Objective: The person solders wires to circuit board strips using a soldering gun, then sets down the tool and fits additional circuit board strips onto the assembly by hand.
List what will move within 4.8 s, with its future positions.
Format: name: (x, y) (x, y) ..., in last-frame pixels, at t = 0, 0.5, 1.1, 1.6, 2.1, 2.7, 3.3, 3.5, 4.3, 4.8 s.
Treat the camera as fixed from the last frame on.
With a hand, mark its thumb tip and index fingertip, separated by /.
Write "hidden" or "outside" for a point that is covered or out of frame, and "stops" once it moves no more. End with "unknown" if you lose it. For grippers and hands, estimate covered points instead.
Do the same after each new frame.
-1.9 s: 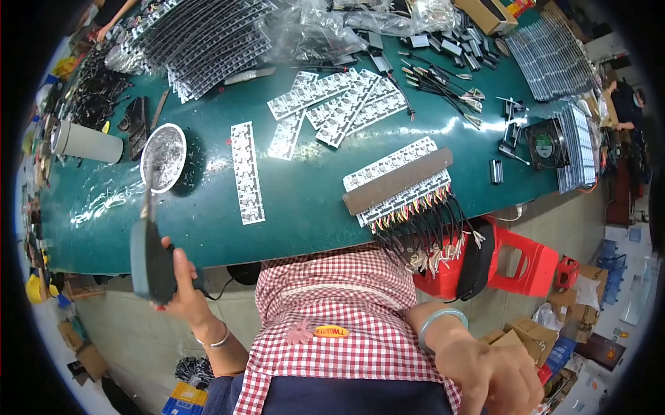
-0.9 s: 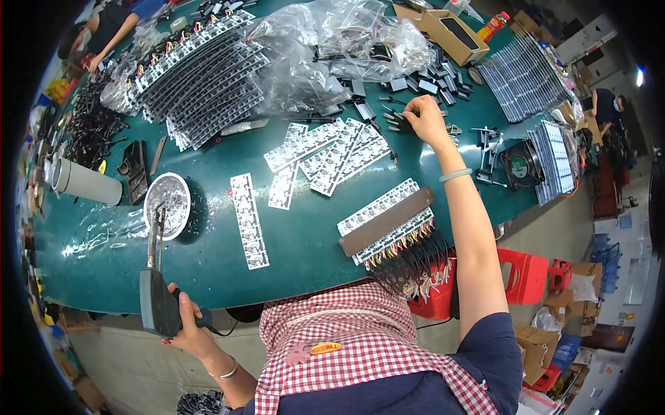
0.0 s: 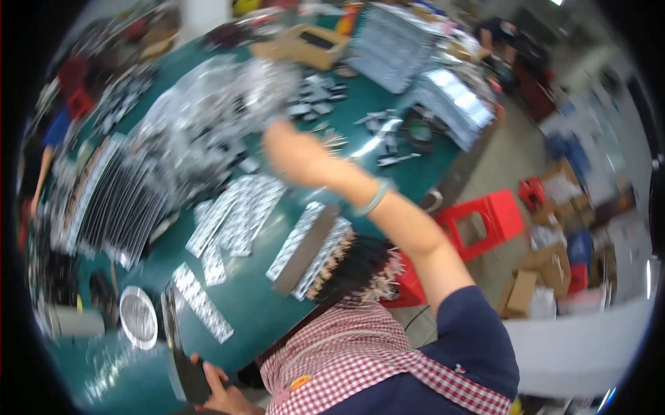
green soldering gun: (185, 371) (252, 316) (277, 315) (270, 307) (281, 299) (278, 293) (261, 341) (268, 350) (281, 353) (274, 361)
short black cable with colored leads: hidden hidden (335, 344) (330, 331) (342, 333) (342, 326) (343, 285) stops
left hand: (208, 360)/(196, 353) (277, 317)/(256, 301) (304, 326)/(289, 311) (306, 318)/(289, 300) (313, 310)/(297, 292) (315, 309)/(297, 287) (291, 345)/(273, 329) (292, 352)/(280, 344) (296, 356)/(288, 347) (291, 362)/(282, 352)
right hand: (290, 155)/(286, 144) (288, 317)/(286, 310) (310, 321)/(306, 319) (314, 312)/(310, 310) (322, 306)/(319, 303) (324, 304)/(320, 302) (332, 278)/(336, 272) stops

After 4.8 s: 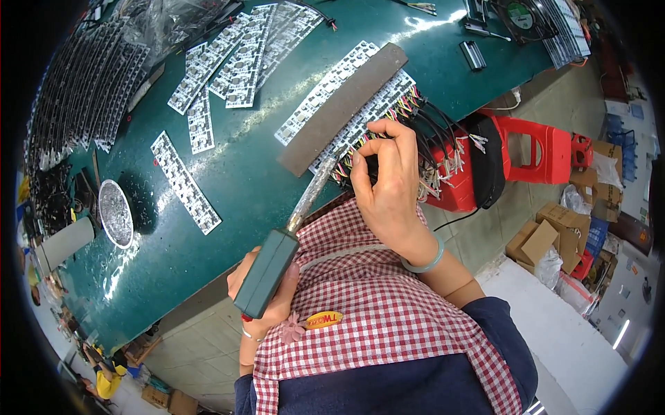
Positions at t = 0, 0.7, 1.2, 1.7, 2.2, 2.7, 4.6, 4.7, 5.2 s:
green soldering gun: (269, 267) (269, 267) (279, 263) (259, 271) (259, 269) (260, 268) (279, 254) (265, 265) (260, 265)

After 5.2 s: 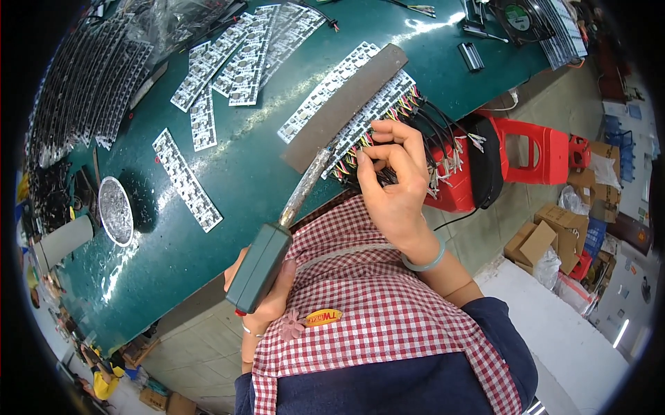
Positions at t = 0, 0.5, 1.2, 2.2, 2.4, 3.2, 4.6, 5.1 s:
green soldering gun: (262, 262) (263, 261) (268, 262) (268, 259) (270, 259) (281, 253) (273, 264) (279, 262)
short black cable with colored leads: (383, 172) (385, 173) (380, 174) (377, 171) (374, 168) (370, 167) (367, 173) (367, 175)
left hand: (290, 262)/(275, 245) (289, 261)/(276, 243) (293, 261)/(280, 245) (292, 260)/(280, 244) (294, 259)/(281, 243) (299, 257)/(288, 244) (292, 265)/(281, 251) (294, 265)/(287, 256)

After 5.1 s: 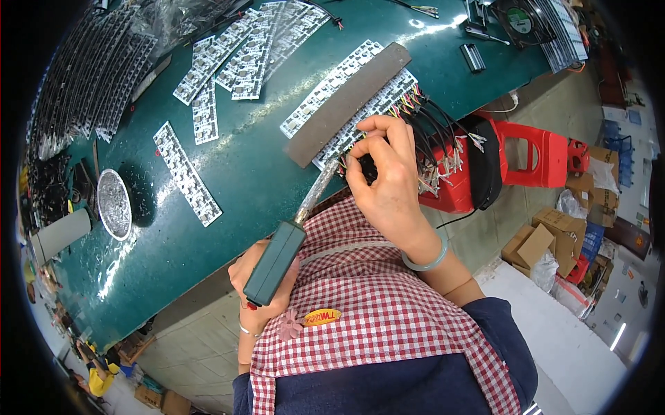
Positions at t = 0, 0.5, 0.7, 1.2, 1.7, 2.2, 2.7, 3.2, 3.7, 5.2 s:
green soldering gun: (277, 257) (143, 346) (128, 303) (170, 274) (179, 259) (230, 212) (242, 207) (255, 211) (251, 202) (232, 212)
short black cable with colored leads: hidden hidden hidden hidden hidden (312, 211) (303, 235) (304, 237) (306, 229) (351, 165)
left hand: (293, 260)/(286, 251) (155, 304)/(141, 299) (140, 290)/(133, 289) (192, 265)/(176, 257) (197, 253)/(191, 242) (274, 220)/(243, 193) (284, 226)/(248, 194) (287, 227)/(267, 197) (291, 214)/(265, 190) (260, 218)/(242, 206)
right hand: (359, 159)/(363, 156) (359, 155)/(364, 154) (363, 154)/(368, 153) outside outside (296, 213)/(302, 205) (294, 231)/(294, 230) (300, 235)/(299, 235) (298, 220)/(296, 222) (335, 158)/(345, 150)

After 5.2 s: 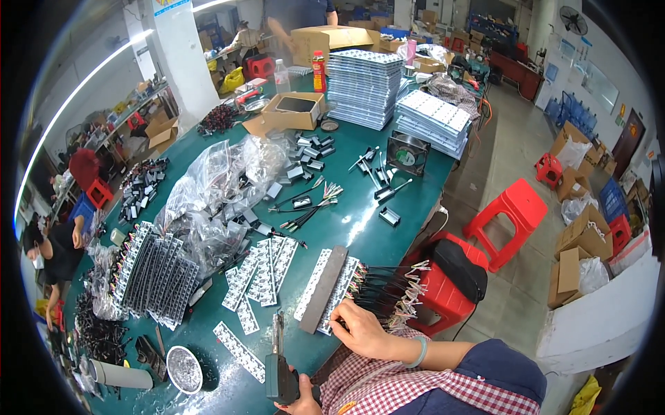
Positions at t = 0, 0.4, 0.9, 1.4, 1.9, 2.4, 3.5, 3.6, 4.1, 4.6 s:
green soldering gun: (279, 375) (282, 375) (282, 374) (282, 374) (278, 373) (275, 376) (278, 361) (278, 361) (287, 361) (287, 352)
short black cable with colored leads: (344, 325) (343, 326) (342, 326) (342, 327) (337, 326) (335, 326) (346, 326) (347, 325) (348, 326) (331, 352)
left hand: (300, 375)/(286, 370) (301, 374)/(290, 371) (302, 373)/(291, 371) (305, 374)/(289, 369) (300, 374)/(286, 370) (298, 379)/(281, 373) (299, 363)/(283, 357) (298, 364)/(281, 357) (305, 365)/(286, 359) (312, 357)/(298, 348)
right hand: (333, 324)/(337, 318) (333, 325)/(337, 318) (333, 325)/(336, 320) (335, 323)/(338, 317) (332, 322)/(336, 318) (329, 320)/(334, 318) (337, 325)/(341, 320) (337, 325)/(342, 320) (338, 325)/(342, 321) (324, 353)/(326, 347)

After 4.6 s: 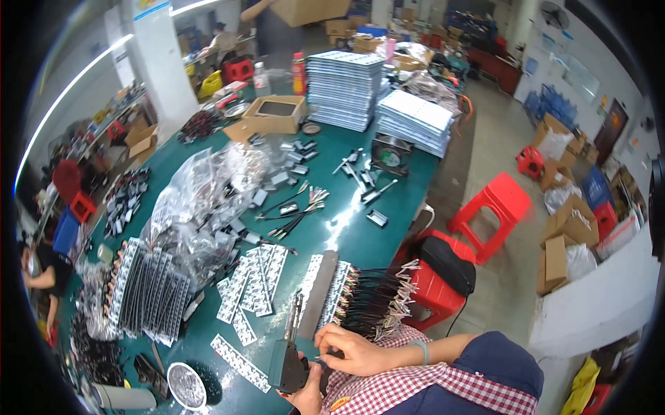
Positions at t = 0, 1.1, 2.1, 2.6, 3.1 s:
green soldering gun: (288, 362) (308, 400) (324, 400) (317, 410) (317, 410)
short black cable with colored leads: (332, 359) (355, 327) stops
left hand: (314, 364)/(298, 357) (331, 397)/(316, 390) (336, 398)/(328, 393) (333, 405)/(321, 398) (333, 406)/(321, 398)
right hand: (326, 360)/(327, 355) (344, 327)/(346, 322) stops

